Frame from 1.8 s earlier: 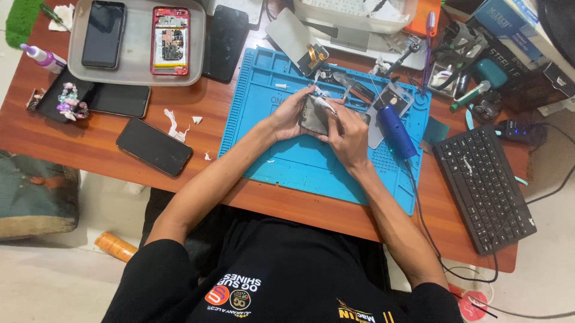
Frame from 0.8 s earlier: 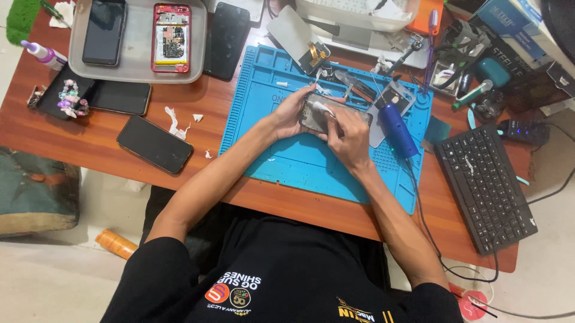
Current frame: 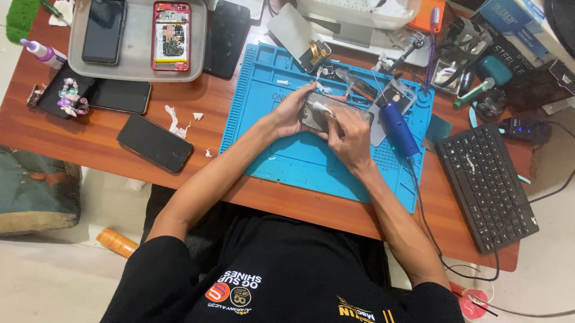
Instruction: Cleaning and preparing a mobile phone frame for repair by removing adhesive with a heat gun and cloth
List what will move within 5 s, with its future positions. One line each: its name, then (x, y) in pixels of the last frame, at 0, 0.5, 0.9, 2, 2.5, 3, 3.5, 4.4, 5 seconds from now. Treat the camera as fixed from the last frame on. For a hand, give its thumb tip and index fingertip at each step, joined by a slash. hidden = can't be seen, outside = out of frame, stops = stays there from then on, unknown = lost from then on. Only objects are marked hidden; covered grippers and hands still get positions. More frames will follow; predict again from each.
tweezers tipped with white cloth: (327, 110) (327, 114) (325, 116) (324, 118) stops
right hand: (324, 112)/(321, 107) (324, 115)/(321, 110) (324, 117)/(319, 112) (324, 120)/(319, 116) (324, 122)/(319, 118) (326, 120)/(320, 114) (325, 123)/(318, 118) (322, 127)/(318, 125) (324, 123)/(318, 119)

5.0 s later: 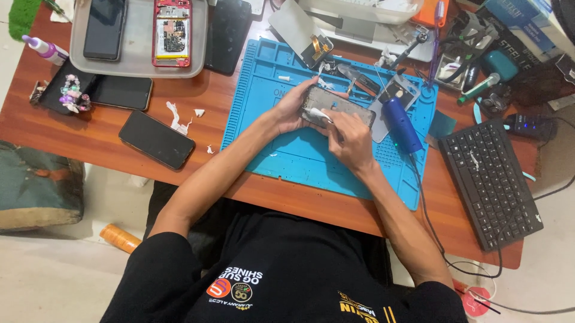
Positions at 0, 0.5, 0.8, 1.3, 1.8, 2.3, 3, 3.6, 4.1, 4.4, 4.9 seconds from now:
gray metal phone frame: (338, 110) (338, 111) (338, 111) (337, 106) (333, 112) (333, 113) (331, 114) (333, 111) (330, 97) (324, 107) (323, 118)
tweezers tipped with white cloth: (325, 118) (322, 121) (321, 122) (337, 113) (334, 113) (331, 114) (329, 116) (345, 107) (355, 96) (363, 95) (357, 95)
left hand: (321, 70)/(345, 101) (322, 69)/(346, 101) (322, 69)/(347, 98) (313, 69)/(338, 91) (324, 76)/(344, 100) (326, 75)/(344, 101) (327, 75)/(344, 102) (322, 74)/(340, 98) (328, 86)/(333, 89) (327, 106)/(332, 93) (331, 95)/(349, 98)
right hand: (326, 119)/(320, 115) (324, 124)/(318, 121) (323, 125)/(320, 122) (335, 116)/(332, 108) (332, 116)/(326, 110) (328, 115)/(323, 111) (327, 116)/(321, 113) (343, 109)/(340, 106) (357, 101)/(350, 100) (362, 99)/(357, 95) (355, 100)/(355, 96)

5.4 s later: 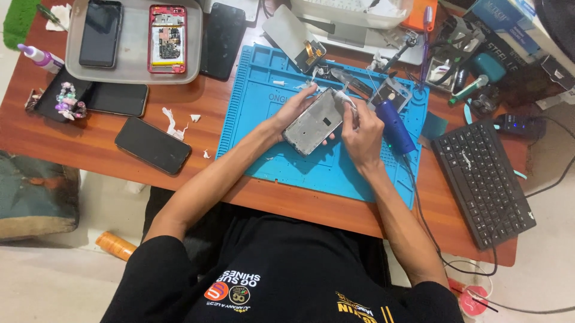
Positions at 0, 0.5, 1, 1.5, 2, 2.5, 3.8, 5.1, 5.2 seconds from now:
tweezers tipped with white cloth: (347, 100) (344, 102) (343, 103) (346, 103) (349, 100) (349, 100) (342, 104) (334, 112) (333, 111)
right hand: (346, 104)/(343, 102) (343, 105)/(339, 104) (342, 106)/(337, 104) (345, 105)/(339, 103) (350, 104)/(343, 102) (350, 103)/(344, 102) (341, 107)/(336, 105) (332, 114)/(329, 112) (332, 114)/(328, 111)

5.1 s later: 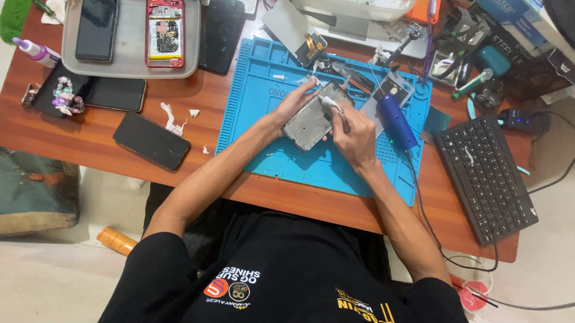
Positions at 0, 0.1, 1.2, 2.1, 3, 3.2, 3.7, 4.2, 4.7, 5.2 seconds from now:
tweezers tipped with white cloth: (335, 107) (334, 106) (330, 108) (329, 109) (332, 106) (333, 106) (330, 106) (327, 109) (324, 111) (321, 114)
left hand: (319, 80)/(340, 92) (319, 80)/(339, 92) (318, 90)/(333, 99) (317, 89)/(332, 99) (320, 89)/(330, 96) (321, 88)/(332, 97) (317, 91)/(328, 99) stops
right hand: (333, 109)/(329, 107) (332, 109)/(329, 106) (329, 112)/(326, 109) (327, 113)/(324, 110) (331, 112)/(327, 108) (331, 111)/(328, 106) (328, 111)/(325, 106) (325, 113)/(322, 107) (322, 114)/(319, 109) (319, 117)/(316, 113)

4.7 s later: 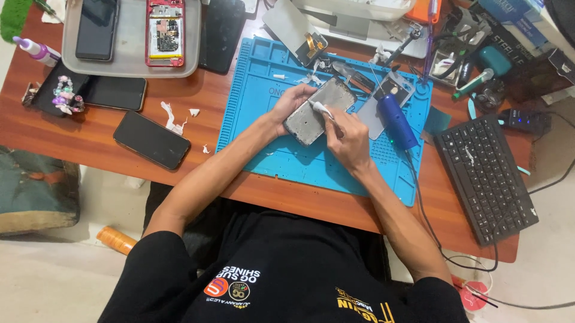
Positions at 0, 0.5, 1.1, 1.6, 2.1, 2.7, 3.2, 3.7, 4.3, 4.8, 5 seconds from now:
tweezers tipped with white cloth: (324, 110) (322, 114) (318, 116) (314, 120) (313, 122) (309, 127) (310, 126) (305, 130) stops
left hand: (316, 93)/(324, 101) (316, 91)/(324, 100) (314, 91)/(324, 99) (317, 90)/(326, 100) (319, 88)/(331, 98) (323, 86)/(337, 99) (326, 88)/(339, 99) (323, 89)/(337, 98) (323, 90)/(335, 98) (323, 88)/(337, 97) (317, 89)/(330, 97)
right hand: (323, 113)/(320, 108) (320, 116)/(317, 112) (317, 119)/(315, 115) (315, 122)/(311, 119) (313, 125)/(310, 121) (310, 129)/(306, 125) (310, 129)/(307, 125) (308, 133)/(303, 128) stops

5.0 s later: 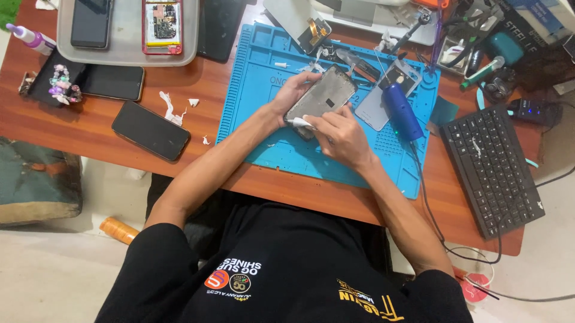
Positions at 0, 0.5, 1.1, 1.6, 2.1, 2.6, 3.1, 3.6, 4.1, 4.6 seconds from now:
tweezers tipped with white cloth: (304, 124) (305, 124) (308, 126) (310, 126) (312, 126) (311, 127) (312, 128) stops
right hand: (311, 124)/(305, 120) (313, 124)/(307, 122) (316, 125)/(312, 125) (317, 125)/(314, 126) (318, 124)/(316, 125) (317, 125)/(315, 126) (317, 126)/(315, 127) (318, 128)/(317, 129) stops

